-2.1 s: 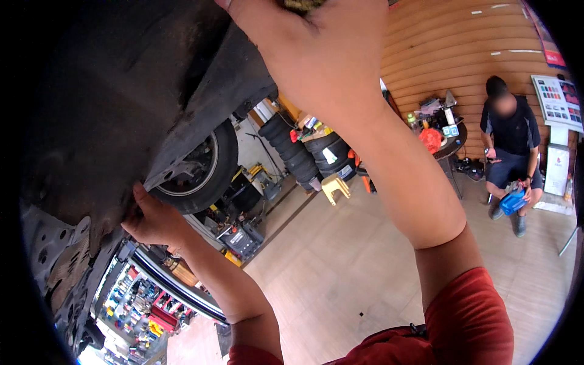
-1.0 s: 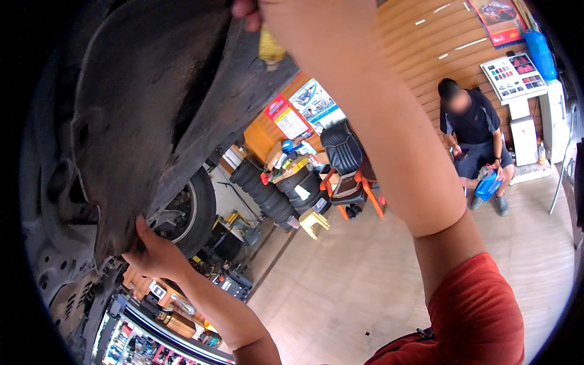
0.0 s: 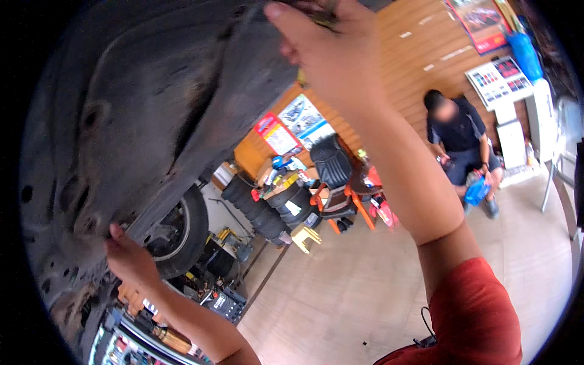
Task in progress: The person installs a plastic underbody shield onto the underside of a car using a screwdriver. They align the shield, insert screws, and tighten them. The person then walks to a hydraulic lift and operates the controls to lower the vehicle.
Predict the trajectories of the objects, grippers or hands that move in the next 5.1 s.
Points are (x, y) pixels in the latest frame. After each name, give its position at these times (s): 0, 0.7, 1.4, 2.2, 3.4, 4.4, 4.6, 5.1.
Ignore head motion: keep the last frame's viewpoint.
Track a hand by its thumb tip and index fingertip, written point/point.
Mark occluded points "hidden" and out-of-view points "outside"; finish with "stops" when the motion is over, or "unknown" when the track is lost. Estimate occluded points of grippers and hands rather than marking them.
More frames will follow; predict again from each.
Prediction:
black plastic underbody shield: (160, 87) (137, 136) (122, 146) (124, 194) (137, 176) (153, 133) (148, 143) (157, 134)
yellow-handled screwdriver: (321, 16) (234, 73) (132, 192) (122, 193) (120, 200) (177, 206) (177, 205) (187, 198)
left hand: (115, 223)/(118, 234) (118, 214)/(128, 231) (115, 208)/(140, 215) (174, 210)/(184, 212) (188, 191)/(185, 182) (153, 186)/(172, 171) (153, 189)/(171, 186) (155, 187)/(175, 178)
right hand: (269, 1)/outside (173, 78)/(194, 68) (116, 206)/(117, 195) (116, 194)/(122, 180) (113, 185)/(119, 175) (171, 209)/(164, 200) (172, 207)/(164, 199) (174, 210)/(175, 200)

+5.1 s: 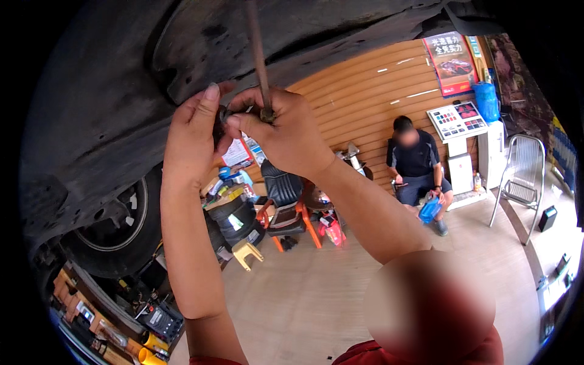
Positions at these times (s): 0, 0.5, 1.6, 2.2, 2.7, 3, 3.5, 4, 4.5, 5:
black plastic underbody shield: (274, 23) (201, 33) (195, 37) (214, 21) (239, 18) (239, 15) (236, 14) (228, 13) (218, 14) (226, 11)
yellow-handled screwdriver: (266, 111) (262, 125) (211, 124) (268, 158) (249, 155) (219, 145) (202, 153) (241, 125) (228, 110) (227, 107)
handful of dark screws: (220, 123) hidden hidden (197, 134) (202, 115) (200, 119) (196, 126) (193, 133) (188, 138) (190, 137)
small dark screw: hidden hidden hidden hidden hidden hidden hidden (219, 111) (202, 96) (206, 90)
left hand: (212, 84)/(233, 93) (197, 88)/(205, 121) (171, 89)/(196, 102) (172, 93)/(191, 103) (175, 95)/(196, 102) (170, 102)/(191, 108) (174, 103)/(191, 108) (182, 87)/(195, 103) (182, 92)/(194, 111) (181, 91)/(194, 111)
right hand: (232, 124)/(234, 113) (234, 116)/(235, 113) (199, 117)/(200, 104) (238, 153)/(237, 139) (225, 149)/(227, 128) (215, 144)/(205, 121) (204, 151)/(196, 131) (220, 117)/(226, 113) (208, 101)/(218, 96) (208, 101)/(219, 92)

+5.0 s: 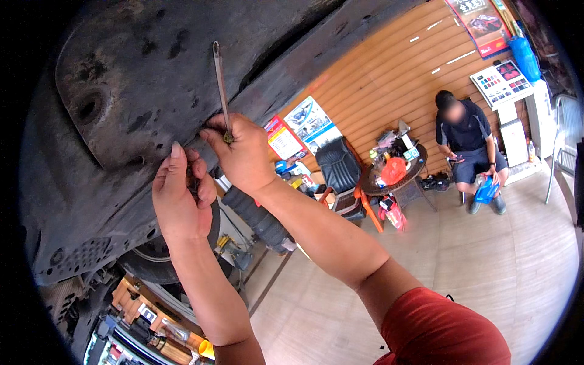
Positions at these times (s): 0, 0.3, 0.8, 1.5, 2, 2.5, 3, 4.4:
black plastic underbody shield: (182, 55) (185, 53) (184, 56) (183, 60) (184, 63) (184, 63) (180, 66) (195, 55)
yellow-handled screwdriver: (228, 136) (231, 134) (228, 136) (231, 142) (234, 143) (234, 143) (231, 140) (250, 149)
right hand: (208, 136)/(216, 125) (208, 133)/(218, 128) (213, 133)/(219, 130) (211, 129)/(214, 133) (212, 130)/(210, 141) (214, 128)/(209, 140) (210, 127)/(203, 142) (225, 140)/(225, 151)

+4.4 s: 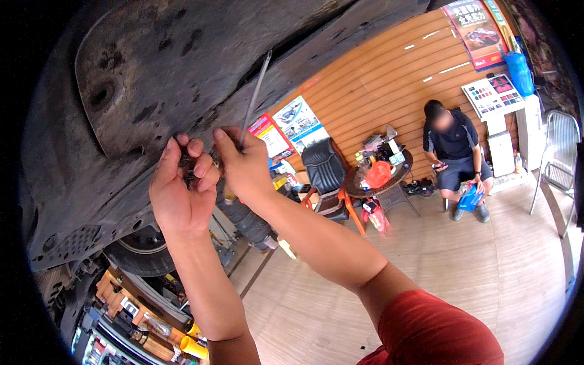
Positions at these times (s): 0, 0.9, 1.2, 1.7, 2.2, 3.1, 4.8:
black plastic underbody shield: (196, 50) (217, 41) (219, 44) (206, 51) (212, 44) (227, 27) (209, 41)
yellow-handled screwdriver: (241, 145) (208, 180) (228, 179) (245, 163) (212, 152) (265, 136) (389, 26)
left hand: (169, 142)/(183, 140) (168, 142)/(184, 137) (171, 142)/(186, 136) (180, 137)/(193, 136) (173, 141)/(185, 145) (170, 134)/(185, 129) (175, 135)/(193, 125)
right hand: (218, 135)/(216, 145) (199, 182)/(192, 169) (206, 181)/(200, 167) (216, 157)/(216, 150) (200, 153)/(202, 142) (242, 125)/(244, 108) outside

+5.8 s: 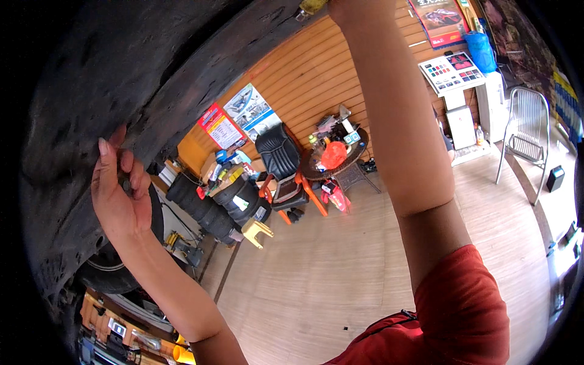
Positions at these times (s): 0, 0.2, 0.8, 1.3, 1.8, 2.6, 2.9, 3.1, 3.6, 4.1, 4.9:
black plastic underbody shield: (119, 50) (124, 43) (135, 33) (131, 34) (124, 46) (111, 55) (115, 51) (118, 42) (164, 20) (177, 18) (171, 13)
yellow-handled screwdriver: (313, 6) (318, 11) outside (323, 4) hidden hidden (302, 17) (304, 3) (386, 165) (417, 106) (409, 52)
handful of dark screws: (126, 183) (126, 184) (125, 183) (128, 183) (124, 182) (125, 182) (129, 182) (132, 179) (132, 177) (130, 173) (136, 173)
right hand: outside outside outside outside outside outside outside outside (371, 154)/(371, 154) (419, 142)/(430, 116) (415, 92)/(425, 65)

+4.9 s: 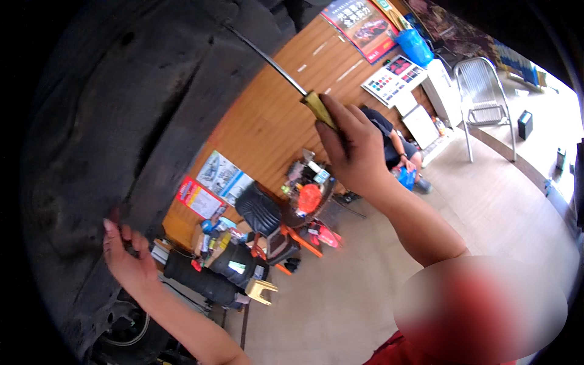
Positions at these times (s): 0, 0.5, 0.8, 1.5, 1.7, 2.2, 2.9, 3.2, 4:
black plastic underbody shield: (128, 114) (124, 122) (121, 134) (123, 129) (126, 132) (126, 125) (126, 115) (129, 120) (104, 161)
yellow-handled screwdriver: (308, 97) (321, 87) (316, 89) (323, 85) (320, 84) (319, 84) (315, 84) (314, 87) (225, 246)
handful of dark screws: (131, 249) (132, 249) (132, 250) (133, 249) (134, 249) (133, 249) (129, 251) (128, 254) (129, 267)
small dark screw: (226, 26) (236, 22) (237, 22) (239, 22) (236, 21) (232, 26) (228, 22) (229, 22) hidden
left hand: (105, 222)/(113, 210) (105, 223)/(117, 217) (99, 229)/(117, 218) (99, 226)/(119, 214) (100, 227)/(118, 215) (99, 227)/(115, 213) (96, 228)/(111, 212) (98, 228)/(112, 215) (97, 242)/(112, 232)
right hand: (324, 129)/(326, 101) (335, 118)/(343, 99) (330, 109)/(330, 100) (340, 112)/(345, 98) (349, 103)/(346, 97) (350, 107)/(347, 100) (330, 113)/(341, 101) (331, 108)/(336, 97) (247, 262)/(238, 237)

